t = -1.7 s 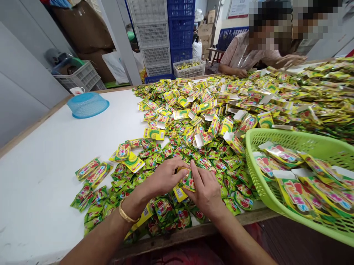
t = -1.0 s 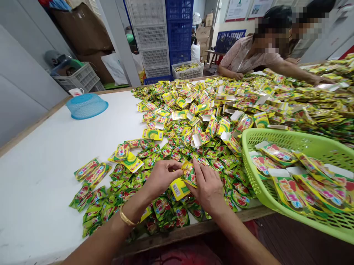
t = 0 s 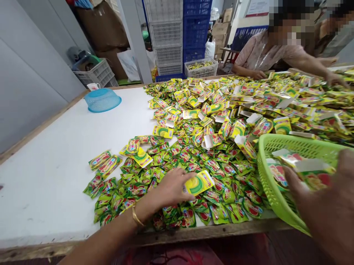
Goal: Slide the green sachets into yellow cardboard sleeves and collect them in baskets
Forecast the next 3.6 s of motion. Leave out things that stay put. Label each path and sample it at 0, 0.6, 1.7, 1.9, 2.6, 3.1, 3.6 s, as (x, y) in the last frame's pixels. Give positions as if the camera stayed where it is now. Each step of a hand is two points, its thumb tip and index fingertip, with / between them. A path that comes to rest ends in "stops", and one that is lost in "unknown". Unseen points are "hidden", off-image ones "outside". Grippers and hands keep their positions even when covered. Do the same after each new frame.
yellow cardboard sleeve: (199, 183) (222, 176) (211, 174) (210, 173) (211, 172) (211, 172) (204, 175)
small green sachet: hidden hidden hidden hidden hidden (182, 136) (192, 160)
left hand: (191, 192)/(194, 173) (190, 164)/(192, 150) (156, 146)/(157, 144) (163, 138)/(160, 142) (184, 137)/(182, 132) (183, 136)/(184, 133) (194, 153)/(193, 153)

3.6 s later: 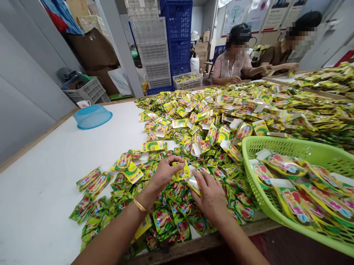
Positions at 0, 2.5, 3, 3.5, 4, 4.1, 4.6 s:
yellow cardboard sleeve: (194, 183) hidden hidden (187, 186) (190, 184) (189, 188) (207, 185)

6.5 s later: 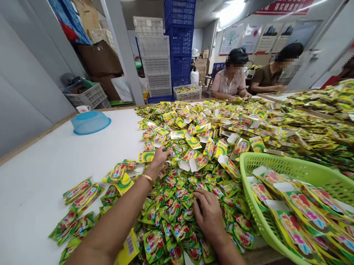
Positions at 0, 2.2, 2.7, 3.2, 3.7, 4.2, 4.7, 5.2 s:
yellow cardboard sleeve: hidden hidden (169, 187) (173, 191) (170, 196) (170, 196) (172, 195) hidden
small green sachet: hidden hidden (154, 176) (165, 180) (165, 183) (167, 183) hidden hidden

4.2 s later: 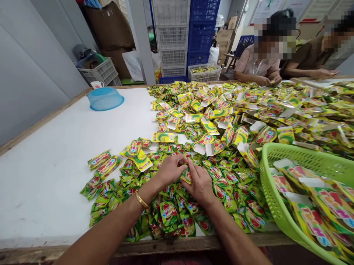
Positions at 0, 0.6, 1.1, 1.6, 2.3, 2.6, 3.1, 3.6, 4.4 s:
left hand: (185, 167)/(187, 165) (183, 176)/(184, 183) (151, 163)/(159, 160) (129, 180)/(128, 181) (185, 180)/(184, 177) (182, 169)/(175, 168) (179, 168)/(177, 165) (178, 167)/(178, 164) (181, 172)/(182, 166)

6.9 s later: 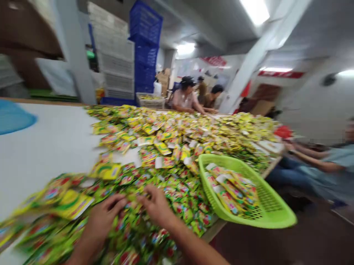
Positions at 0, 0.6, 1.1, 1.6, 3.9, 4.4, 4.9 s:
small green sachet: (133, 200) (131, 203) (132, 203) (124, 204) hidden hidden hidden
yellow cardboard sleeve: hidden hidden hidden hidden (130, 202) (137, 210) hidden
right hand: (136, 198)/(145, 201) (133, 197)/(136, 196) (135, 198)/(137, 197) (132, 196)/(132, 197) (128, 217)/(132, 190) (138, 211)/(133, 191) (199, 170)/(207, 154)

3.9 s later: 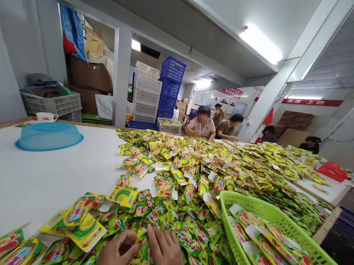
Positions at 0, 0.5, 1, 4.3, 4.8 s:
yellow cardboard sleeve: (144, 243) (150, 257) hidden hidden hidden
right hand: (139, 264)/(147, 226) (151, 259)/(149, 228) (223, 215)/(231, 195) unknown

